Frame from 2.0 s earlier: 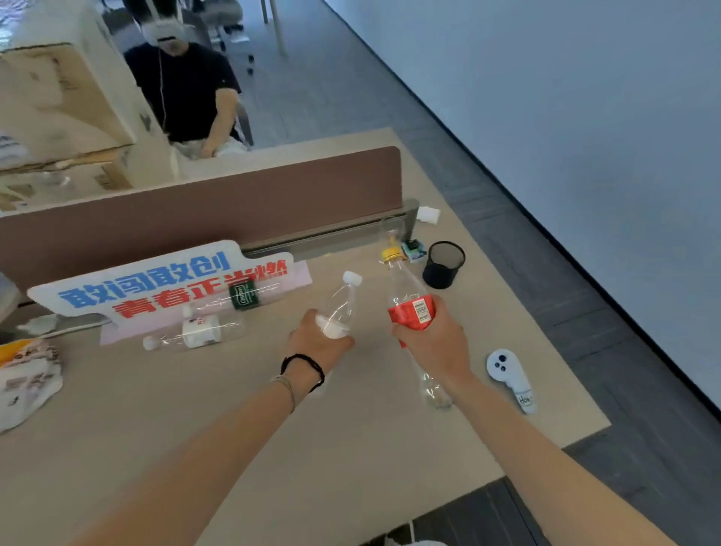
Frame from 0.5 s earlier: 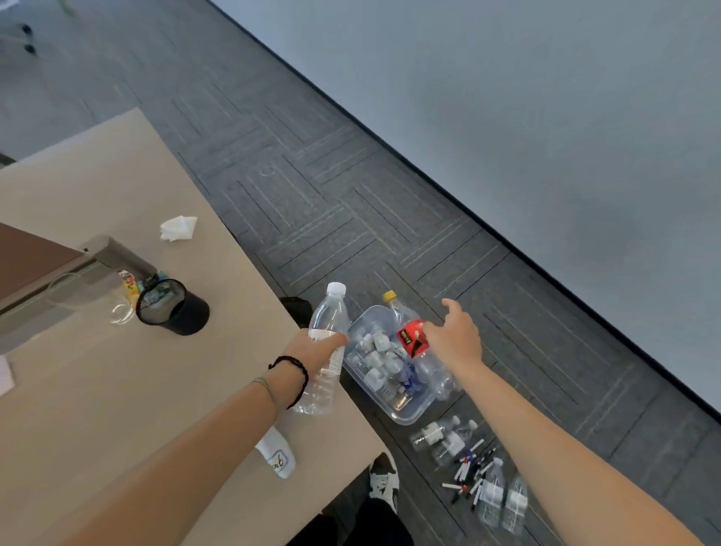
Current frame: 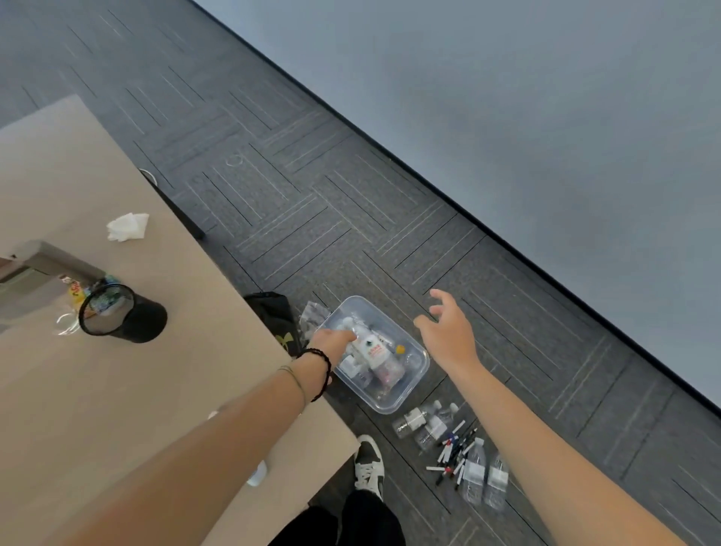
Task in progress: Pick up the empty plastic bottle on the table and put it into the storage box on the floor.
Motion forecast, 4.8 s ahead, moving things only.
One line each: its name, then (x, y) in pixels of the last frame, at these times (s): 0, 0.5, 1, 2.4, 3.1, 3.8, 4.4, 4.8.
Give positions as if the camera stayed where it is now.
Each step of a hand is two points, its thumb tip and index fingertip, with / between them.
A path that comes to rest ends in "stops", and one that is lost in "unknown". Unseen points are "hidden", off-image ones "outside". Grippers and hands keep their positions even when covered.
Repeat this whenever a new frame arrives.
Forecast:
clear bottle with white label: (372, 350) (357, 381) hidden hidden hidden hidden hidden hidden
bottle with white, green and red label: outside outside outside outside outside outside (200, 350) (303, 332)
green-label bottle: outside outside outside outside (1, 412) (89, 370) (302, 303) (403, 313)
left hand: (354, 334)/(343, 337) (275, 344)/(268, 338) (16, 470)/(21, 451) outside outside outside (116, 442)/(111, 426) (303, 382)/(285, 372)
right hand: (418, 318)/(430, 290) (337, 318)/(337, 288) (87, 423)/(88, 387) outside outside outside (185, 429)/(202, 368) (382, 376)/(402, 338)

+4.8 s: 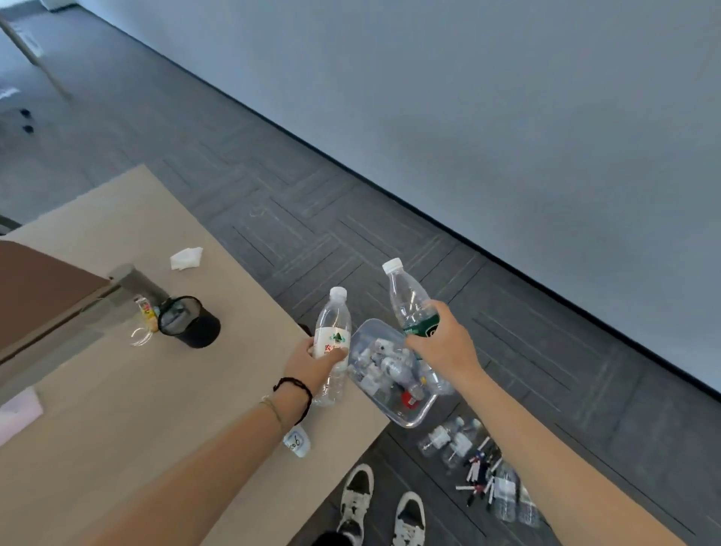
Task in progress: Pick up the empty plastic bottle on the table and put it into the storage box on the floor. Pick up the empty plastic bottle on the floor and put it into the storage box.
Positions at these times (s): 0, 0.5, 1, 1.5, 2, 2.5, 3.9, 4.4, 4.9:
bottle with white, green and red label: (331, 344) (381, 346) (373, 338) stops
green-label bottle: (419, 323) (477, 354) (391, 378) stops
clear bottle with red-lettered white label: (439, 437) (439, 437) (439, 437) (439, 437) (439, 437) (439, 437) (460, 401) (379, 319) (384, 309)
small clear water bottle: (461, 445) (461, 445) (461, 445) (461, 445) (461, 445) (461, 445) (462, 450) (468, 394) (423, 379)
left hand: (345, 349)/(329, 346) (373, 307)/(359, 302) (339, 311)/(340, 308) (425, 347)/(429, 348) (494, 444)/(500, 446) (460, 444)/(459, 437) (477, 426)/(464, 406) (417, 370)/(393, 361) (392, 369)/(382, 362)
right hand: (407, 338)/(420, 309) (452, 341)/(473, 318) (423, 327)/(439, 304) (508, 392)/(516, 370) (561, 466)/(561, 445) (502, 449)/(502, 436) (460, 439)/(483, 426) (458, 393)/(469, 372) (417, 369)/(427, 347)

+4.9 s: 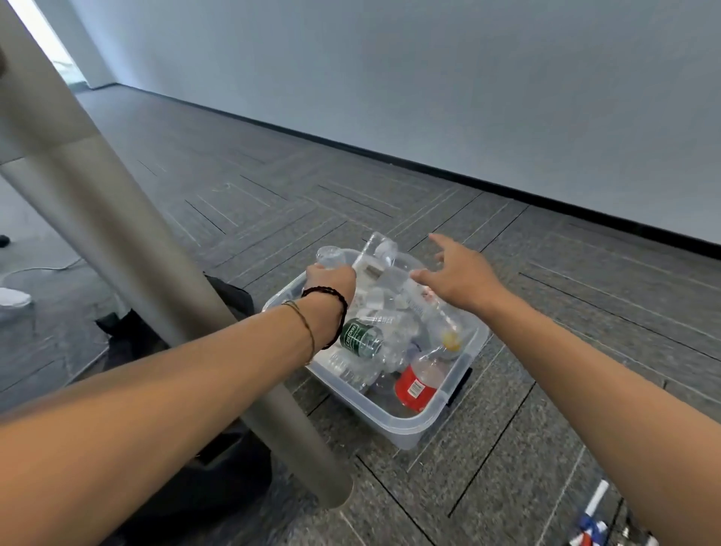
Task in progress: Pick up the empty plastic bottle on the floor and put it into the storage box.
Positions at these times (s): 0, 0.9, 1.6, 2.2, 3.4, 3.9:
clear water bottle with pale label: outside outside outside outside (404, 381) (404, 381)
clear water bottle with pale label: outside outside outside outside (393, 256) (458, 308)
left hand: (348, 271)/(331, 268) (649, 477)/(630, 454) outside outside (343, 255)/(336, 259) (460, 251)/(451, 267)
right hand: (408, 272)/(429, 231) outside outside outside (386, 286)/(405, 236) (491, 277)/(484, 265)

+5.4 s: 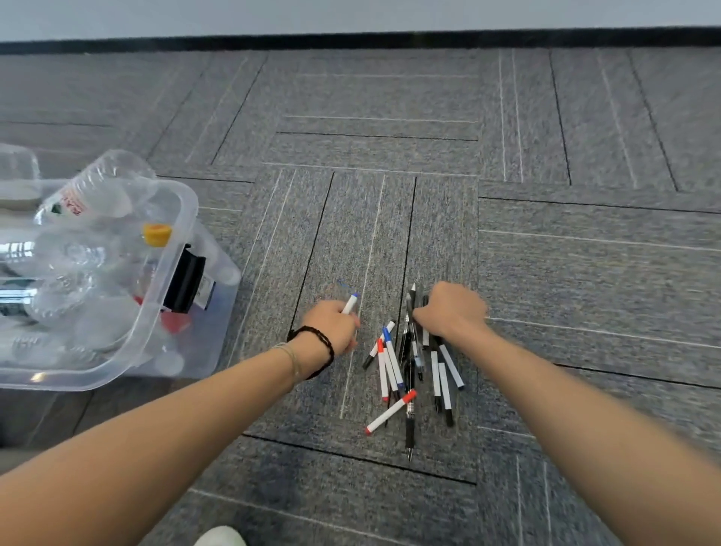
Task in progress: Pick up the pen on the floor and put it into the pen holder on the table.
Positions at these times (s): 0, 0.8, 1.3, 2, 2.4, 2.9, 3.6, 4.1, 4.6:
bunch of red, blue and black pens: (349, 306) (364, 346) (336, 342) (374, 322) (322, 346) (387, 399) (372, 362) (436, 365) (437, 360)
bunch of black and blue pens: (434, 355) (409, 331) (392, 331) (414, 332) (378, 347) (426, 309) (448, 335) (482, 331) (478, 348)
left hand: (344, 323)/(355, 326) (374, 349)/(365, 366) (342, 341)/(331, 366) (382, 320)/(372, 336) (337, 341)/(332, 370) (398, 416)/(384, 401) (386, 355)/(372, 387) (443, 373)/(423, 379) (444, 364)/(439, 373)
right hand: (426, 310)/(433, 315) (408, 338)/(408, 347) (389, 340)/(404, 345) (412, 344)/(414, 352) (389, 359)/(394, 357) (417, 312)/(432, 324) (450, 347)/(459, 351) (474, 331)/(490, 347) (466, 353)/(477, 365)

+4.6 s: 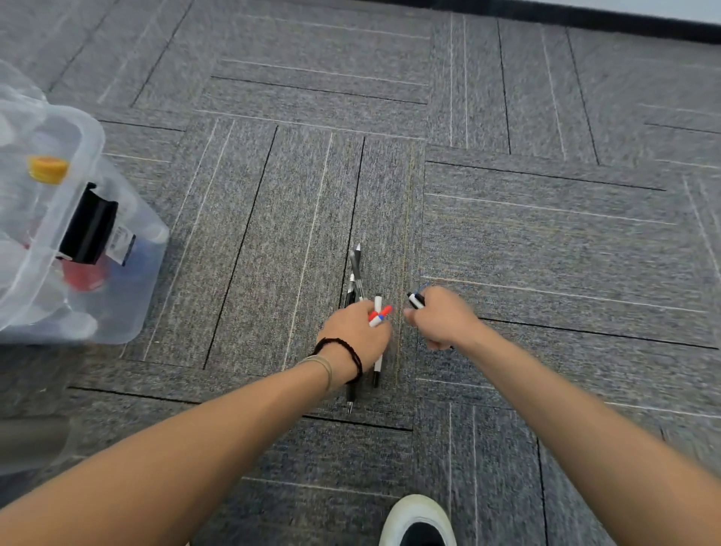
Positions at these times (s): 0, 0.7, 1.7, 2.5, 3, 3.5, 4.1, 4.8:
bunch of red, blue and black pens: (379, 316) (334, 280) (295, 295) (355, 339) (338, 210) outside hidden hidden
bunch of black and blue pens: (417, 301) (388, 307) (350, 248) (406, 258) (389, 204) outside hidden hidden
left hand: (386, 319)/(380, 328) (355, 277)/(336, 295) (318, 293)/(307, 310) (370, 351)/(342, 350) (351, 227)/(345, 227) outside unknown
right hand: (407, 310)/(416, 320) (382, 317)/(400, 324) (333, 256)/(357, 266) (395, 248)/(404, 271) (368, 210)/(374, 226) outside unknown

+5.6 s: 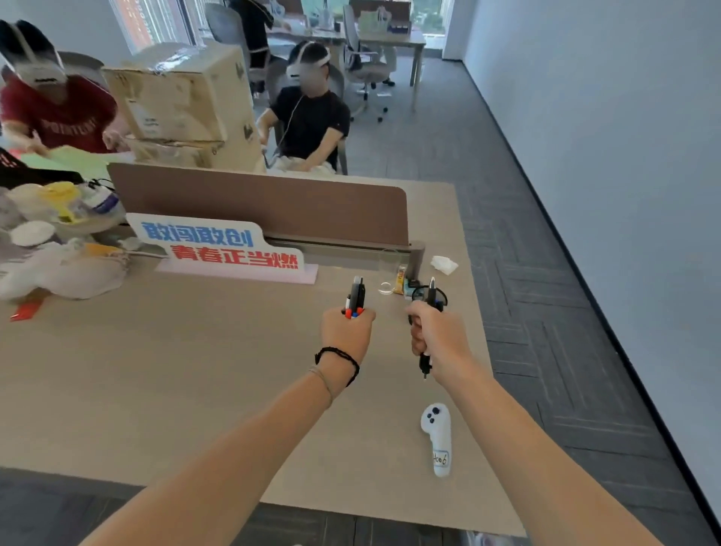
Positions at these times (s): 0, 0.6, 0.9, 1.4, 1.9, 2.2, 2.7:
bunch of red, blue and black pens: (355, 304) (368, 258) (390, 249) (397, 258) (405, 258) (421, 262) (431, 267)
bunch of black and blue pens: (428, 324) (415, 260) (453, 237) (446, 251) (443, 262) stops
left hand: (370, 317)/(356, 323) (384, 269)/(374, 272) (405, 254)/(399, 257) (410, 265)/(406, 264) (417, 261)/(416, 264) (434, 263)/(433, 269) (449, 257)/(448, 270)
right hand: (407, 314)/(424, 321) (409, 267)/(417, 273) (441, 245)/(447, 253) (434, 266)/(433, 269) (447, 260)/(429, 266) (458, 272)/(440, 272) (462, 279)/(445, 281)

